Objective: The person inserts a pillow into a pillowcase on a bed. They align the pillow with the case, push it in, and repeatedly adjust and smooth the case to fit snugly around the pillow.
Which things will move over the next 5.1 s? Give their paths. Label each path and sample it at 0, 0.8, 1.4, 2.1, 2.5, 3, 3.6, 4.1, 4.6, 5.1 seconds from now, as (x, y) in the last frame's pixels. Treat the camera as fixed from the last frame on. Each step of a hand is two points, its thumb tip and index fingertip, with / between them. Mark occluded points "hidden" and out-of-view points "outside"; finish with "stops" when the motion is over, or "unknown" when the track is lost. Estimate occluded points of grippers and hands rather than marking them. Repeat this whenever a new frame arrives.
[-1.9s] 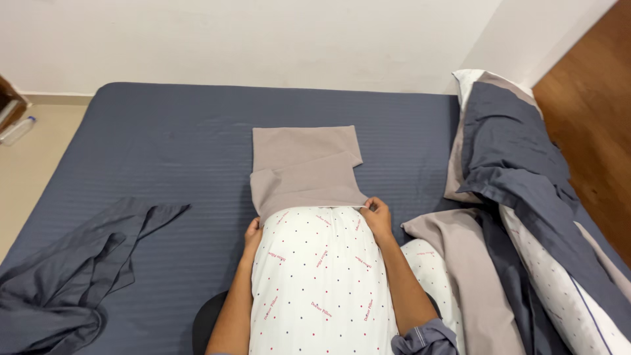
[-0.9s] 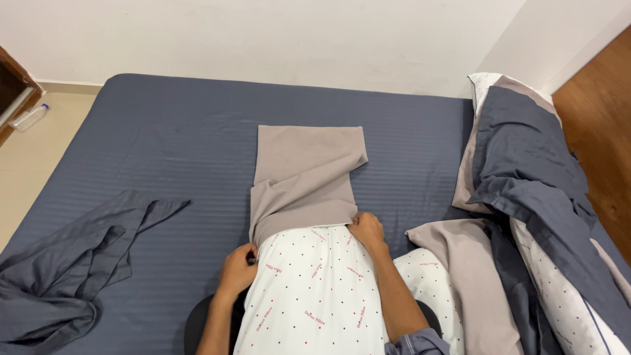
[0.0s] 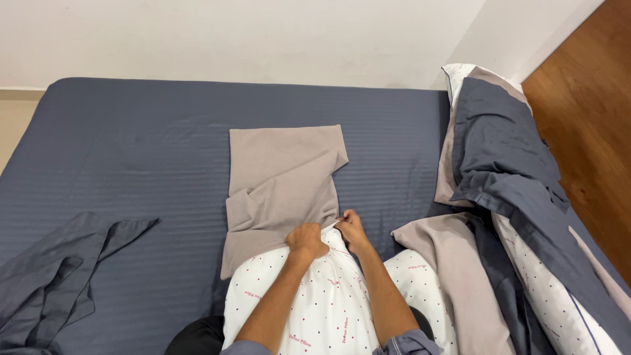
white polka-dot pillow: (308, 301) (309, 299) (309, 305) (300, 306) (306, 299) (304, 304) (303, 289) (306, 290) (305, 291) (304, 300)
left hand: (323, 249)/(317, 236) (314, 233)/(317, 227) (312, 243)/(318, 239) (248, 253)/(236, 235) (245, 242)/(236, 234) (239, 256)/(232, 246) (240, 241)/(239, 230) (252, 247)/(247, 241) (243, 257)/(230, 247) (234, 261)/(230, 251)
right hand: (336, 223)/(341, 215) (337, 231)/(346, 217) (349, 241)/(350, 214) (349, 239)/(354, 229) (355, 234)/(354, 218) (353, 246)/(358, 230) (339, 228)/(346, 205) (336, 230)/(342, 218) (345, 236)/(354, 222) (335, 245)/(331, 225)

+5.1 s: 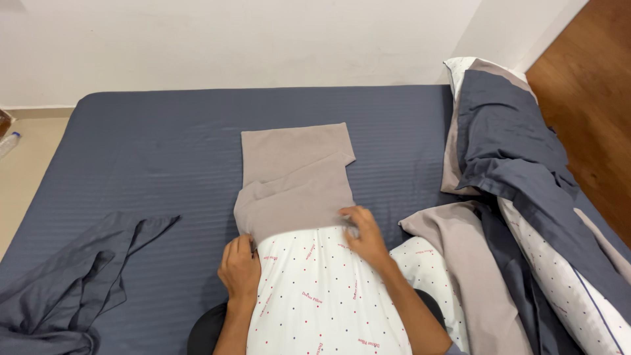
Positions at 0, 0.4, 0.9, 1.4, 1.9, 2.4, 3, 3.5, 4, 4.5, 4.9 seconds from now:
left hand: (251, 249)/(247, 240) (249, 254)/(250, 247) (264, 254)/(257, 240) (266, 257)/(260, 248) (268, 256)/(261, 248) (267, 255)/(262, 249) (247, 257)/(247, 253) (260, 268)/(242, 259) (265, 251)/(255, 233) (269, 252)/(264, 254) (267, 246)/(267, 241)
right hand: (346, 231)/(341, 213) (339, 230)/(334, 221) (349, 240)/(355, 221) (343, 232)/(343, 226) (343, 223)/(345, 208) (342, 225)/(346, 210) (367, 232)/(369, 221) (359, 251)/(360, 234) (346, 225)/(349, 210) (339, 227)/(346, 209) (341, 236)/(351, 220)

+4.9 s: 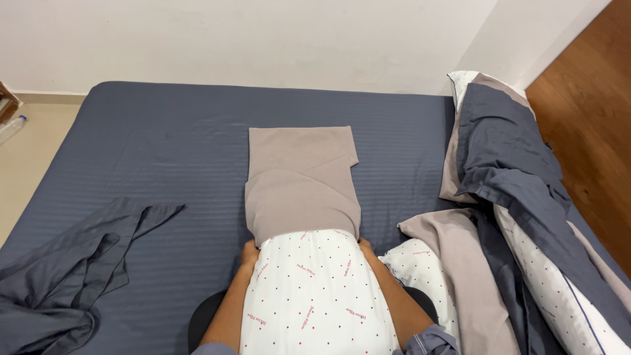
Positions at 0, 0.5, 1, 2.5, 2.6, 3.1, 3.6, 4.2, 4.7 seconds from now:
beige pillowcase: (303, 182) (298, 182) (294, 184) (300, 187) (300, 189) (299, 195) (299, 184) stops
left hand: (265, 242)/(265, 238) (264, 252)/(261, 251) (248, 244)/(250, 238) (256, 258)/(242, 241) (257, 254)/(241, 240) (252, 266)/(240, 250) (266, 243)/(257, 223) (258, 246)/(260, 241) (270, 250)/(257, 230)
right hand: (339, 235)/(349, 219) (343, 239)/(351, 223) (342, 244)/(346, 228) (351, 241)/(364, 225) (354, 240)/(359, 220) (357, 258)/(362, 238) (345, 221)/(350, 202) (346, 236)/(341, 221) (337, 237)/(343, 215)

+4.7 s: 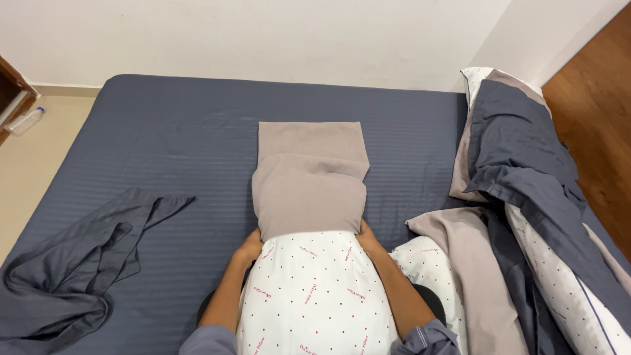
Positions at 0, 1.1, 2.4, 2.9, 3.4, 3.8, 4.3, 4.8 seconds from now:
left hand: (278, 243)/(266, 223) (274, 243)/(268, 233) (263, 245)/(262, 233) (259, 247)/(253, 239) (271, 247)/(274, 247) (266, 249)/(271, 241) (279, 257)/(281, 253) (280, 236)/(277, 223)
right hand: (346, 232)/(352, 211) (344, 231)/(348, 215) (353, 244)/(357, 233) (361, 232)/(365, 219) (361, 246)/(355, 235) (363, 252)/(358, 245) (328, 235)/(332, 233) (332, 242)/(333, 240)

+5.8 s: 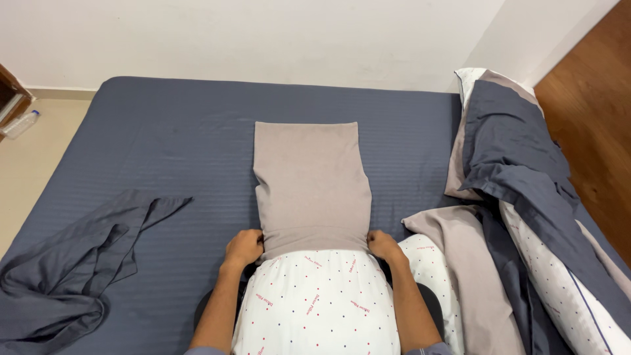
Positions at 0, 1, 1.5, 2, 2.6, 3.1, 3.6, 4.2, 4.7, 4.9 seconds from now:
left hand: (258, 243)/(262, 238) (279, 239)/(278, 240) (279, 240)/(276, 242) (264, 227)/(260, 230) (268, 226)/(267, 232) (251, 214)/(251, 217) (241, 213)/(238, 213) (284, 229)/(279, 226) (289, 239)/(283, 230) (294, 239)/(290, 226)
right hand: (372, 241)/(368, 241) (351, 233)/(349, 232) (349, 239)/(361, 247) (362, 226)/(367, 229) (372, 235)/(371, 236) (357, 216)/(357, 213) (361, 234)/(367, 229) (363, 236)/(359, 227) (341, 225)/(342, 219) (344, 235)/(344, 235)

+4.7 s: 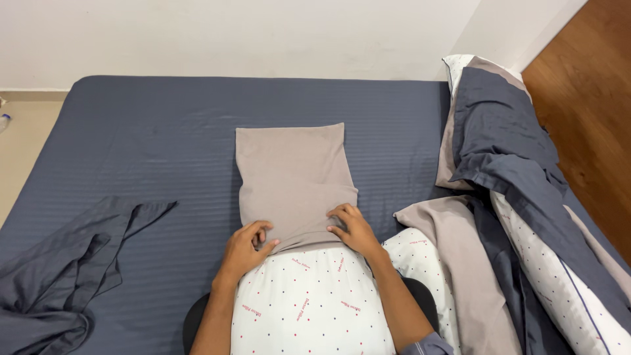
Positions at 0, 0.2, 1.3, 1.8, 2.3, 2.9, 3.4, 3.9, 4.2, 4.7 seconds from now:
white polka-dot pillow: (307, 273) (309, 275) (306, 277) (303, 278) (304, 279) (305, 277) (303, 279) (308, 279) (308, 273) (299, 255)
beige pillowcase: (296, 188) (300, 192) (299, 197) (299, 198) (300, 201) (302, 199) (295, 205) (301, 205) (302, 202) (292, 181)
left hand: (278, 243)/(271, 234) (283, 243)/(278, 229) (250, 231)/(246, 234) (256, 246)/(252, 228) (262, 244)/(260, 238) (254, 246)/(255, 241) (247, 245)/(247, 244) (247, 232)/(246, 228) (252, 225)/(254, 220) (267, 226)/(257, 216)
right hand: (331, 225)/(332, 219) (335, 235)/(335, 235) (359, 250)/(355, 250) (322, 243)/(324, 244) (315, 247)/(314, 244) (318, 232)/(321, 231) (324, 243)/(336, 249) (356, 229)/(360, 232) (354, 224)/(350, 221) (320, 235)/(319, 219)

